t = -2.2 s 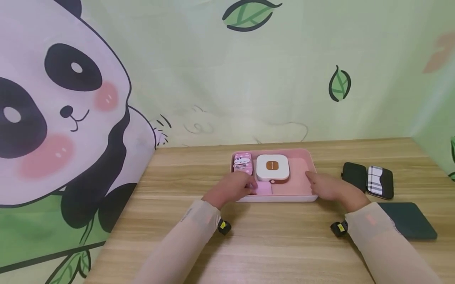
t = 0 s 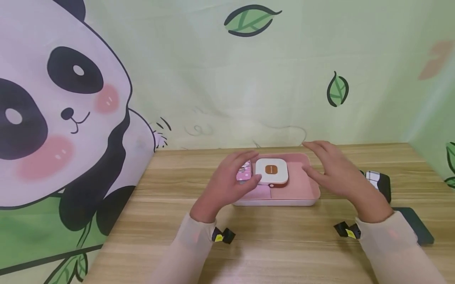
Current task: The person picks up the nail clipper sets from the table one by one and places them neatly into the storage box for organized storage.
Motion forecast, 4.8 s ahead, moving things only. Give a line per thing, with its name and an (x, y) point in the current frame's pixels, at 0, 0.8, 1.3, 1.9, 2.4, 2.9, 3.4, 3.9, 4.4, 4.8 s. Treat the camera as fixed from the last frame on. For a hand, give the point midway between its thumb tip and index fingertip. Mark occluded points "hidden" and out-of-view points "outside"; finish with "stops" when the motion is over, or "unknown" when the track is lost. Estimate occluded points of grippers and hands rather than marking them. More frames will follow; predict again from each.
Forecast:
left hand: (254, 163) (256, 169) (255, 172) (252, 169) (258, 175) (261, 175) (270, 181) (278, 188) stops
right hand: (293, 155) (300, 163) (296, 169) (291, 168) (296, 167) (312, 162) (325, 166) (335, 172) (342, 189) (351, 203)

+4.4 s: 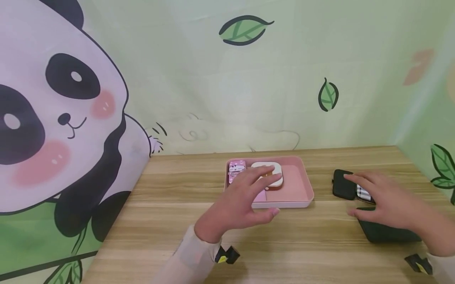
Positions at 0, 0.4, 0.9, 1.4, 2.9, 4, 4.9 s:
large dark green case: (387, 226) (387, 226) (387, 226) (384, 225) (380, 221) (377, 220) (367, 210)
left hand: (273, 189) (274, 190) (272, 189) (272, 189) (264, 180) (250, 168) (243, 167)
right hand: (334, 190) (343, 204) (353, 213) (359, 218) (353, 211) (353, 208) (344, 201)

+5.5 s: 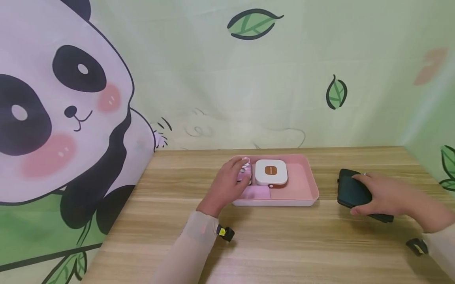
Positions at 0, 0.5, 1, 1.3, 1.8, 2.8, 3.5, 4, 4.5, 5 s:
large dark green case: (365, 198) (361, 194) (362, 194) (362, 193) (360, 191) (330, 181) (301, 173) (289, 166) (278, 166) (273, 168)
left hand: (244, 165) (236, 167) (232, 169) (233, 170) stops
right hand: (339, 190) (336, 187) (336, 188) (336, 187) (335, 185) (306, 177) (282, 171) (273, 164) (262, 165) (256, 167)

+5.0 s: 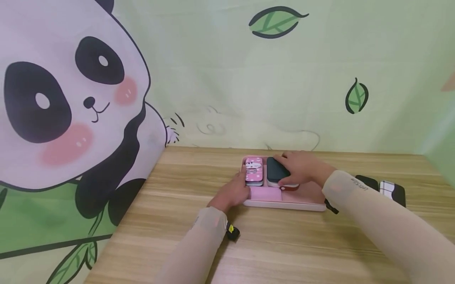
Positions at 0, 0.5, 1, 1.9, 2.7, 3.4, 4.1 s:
left hand: (243, 173) (243, 173) (243, 173) (244, 173) (243, 172) (245, 171) (246, 164)
right hand: (268, 169) (271, 172) (274, 174) (273, 174) (275, 173) (277, 172) (278, 168)

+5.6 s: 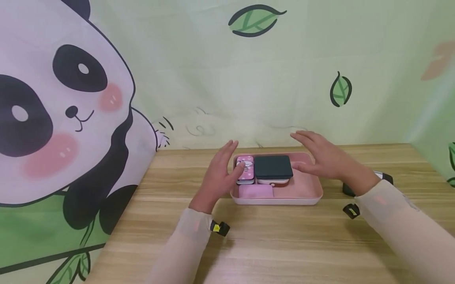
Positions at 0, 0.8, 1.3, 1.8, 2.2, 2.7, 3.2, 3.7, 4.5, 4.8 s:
left hand: (238, 151) (240, 151) (242, 152) (245, 154) stops
right hand: (284, 150) (291, 147) (298, 150) (302, 153) stops

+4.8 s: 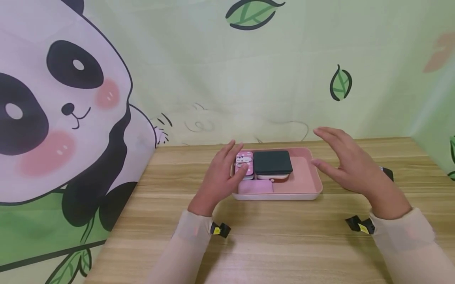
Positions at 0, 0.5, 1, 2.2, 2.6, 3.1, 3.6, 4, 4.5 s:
black and white plaid case: (386, 174) (386, 174) (386, 174) (386, 174) (386, 174) (386, 174) (374, 186) (375, 186) (378, 182)
right hand: (304, 147) (315, 145) (325, 145) (349, 161) (353, 164) (352, 169) (354, 173) (355, 175) (361, 174)

